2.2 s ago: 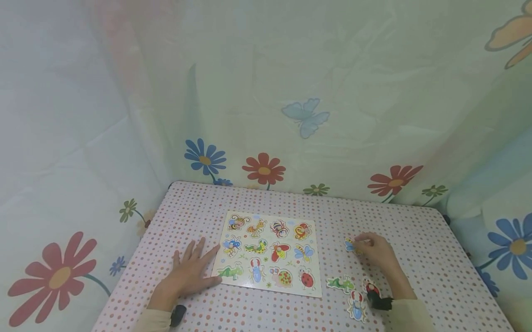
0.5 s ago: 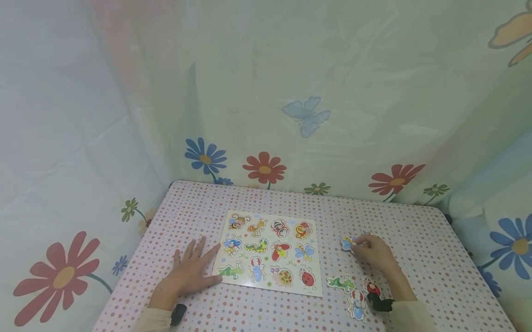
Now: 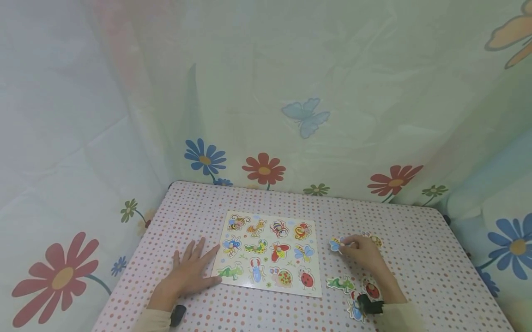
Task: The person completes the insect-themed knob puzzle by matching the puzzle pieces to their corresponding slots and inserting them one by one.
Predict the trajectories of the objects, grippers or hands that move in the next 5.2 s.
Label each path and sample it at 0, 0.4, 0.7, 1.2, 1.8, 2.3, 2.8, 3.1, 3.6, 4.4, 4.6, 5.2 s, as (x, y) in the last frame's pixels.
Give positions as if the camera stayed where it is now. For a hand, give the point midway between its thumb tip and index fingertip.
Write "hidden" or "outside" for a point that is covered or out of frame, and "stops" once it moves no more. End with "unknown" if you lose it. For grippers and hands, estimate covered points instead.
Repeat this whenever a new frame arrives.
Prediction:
blue dragonfly puzzle piece: (338, 245) (329, 244) (324, 245) (310, 248) (301, 251) stops
right hand: (354, 246) (347, 246) (340, 246) (327, 247) (318, 251) (317, 252) (316, 252) (317, 253) (318, 252) (343, 251) (349, 258) (351, 277)

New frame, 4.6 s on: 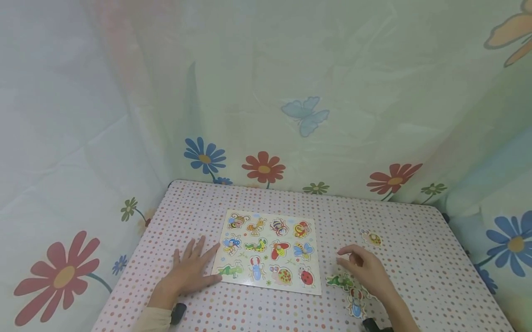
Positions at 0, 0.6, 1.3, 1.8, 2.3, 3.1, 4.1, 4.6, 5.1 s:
green grasshopper puzzle piece: (339, 281) (339, 281) (336, 281) (336, 278) (324, 270) (298, 260) (259, 256) (245, 258) (235, 262)
right hand: (349, 255) (351, 275) (351, 281) (351, 280) (338, 271) (312, 260) (275, 255) (260, 257) (252, 261)

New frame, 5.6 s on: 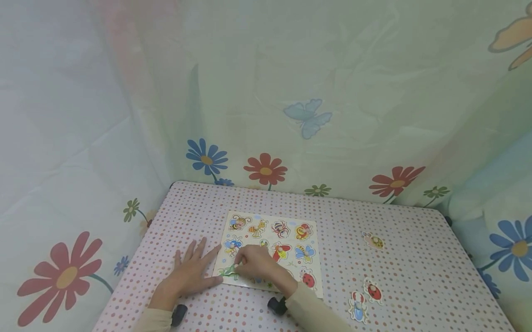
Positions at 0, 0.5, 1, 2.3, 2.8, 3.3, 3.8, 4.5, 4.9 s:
right hand: (246, 268) (241, 271) (241, 272) (266, 257) (294, 249) (324, 244) (353, 252) (371, 278) (370, 296)

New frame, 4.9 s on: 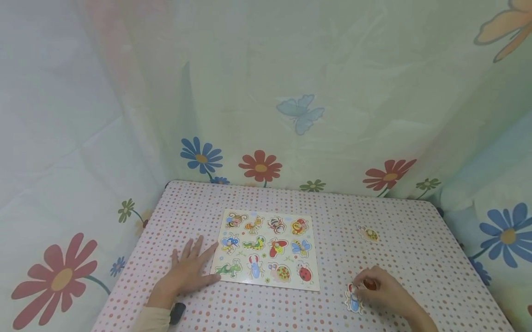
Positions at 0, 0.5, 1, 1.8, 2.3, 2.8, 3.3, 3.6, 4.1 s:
blue and red stag beetle puzzle piece: (353, 298) (353, 297) (352, 298) (349, 296) (337, 285) (322, 275) (303, 266) (291, 262) (267, 260)
right hand: (365, 288) (364, 295) (363, 298) (361, 296) (348, 286) (335, 276) (317, 267) (305, 264) (281, 261)

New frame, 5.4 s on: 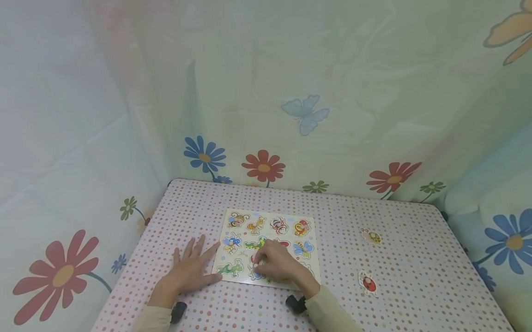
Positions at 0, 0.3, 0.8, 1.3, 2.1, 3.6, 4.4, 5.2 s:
yellow snail puzzle piece: (373, 236) (373, 236) (373, 236) (373, 236) (373, 236) (371, 236) (367, 236) (336, 239)
right hand: (267, 269) (267, 269) (268, 266) (295, 254) (348, 237) (385, 236) (384, 236) (350, 238)

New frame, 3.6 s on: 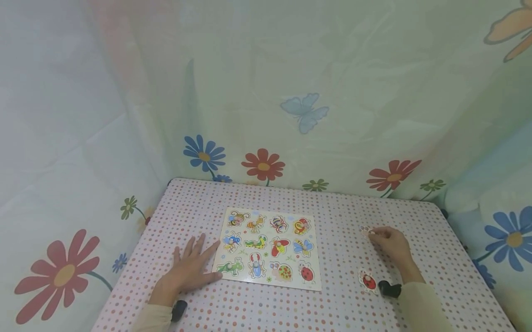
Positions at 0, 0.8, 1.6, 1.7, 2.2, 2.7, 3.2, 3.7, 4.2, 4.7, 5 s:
yellow snail puzzle piece: (371, 234) (367, 234) (336, 237) (332, 238) (313, 245) (295, 254) (282, 265) (278, 269) stops
right hand: (385, 234) (384, 234) (350, 237) (346, 238) (328, 245) (310, 255) (297, 266) (292, 272) (293, 272) (292, 273) (296, 267)

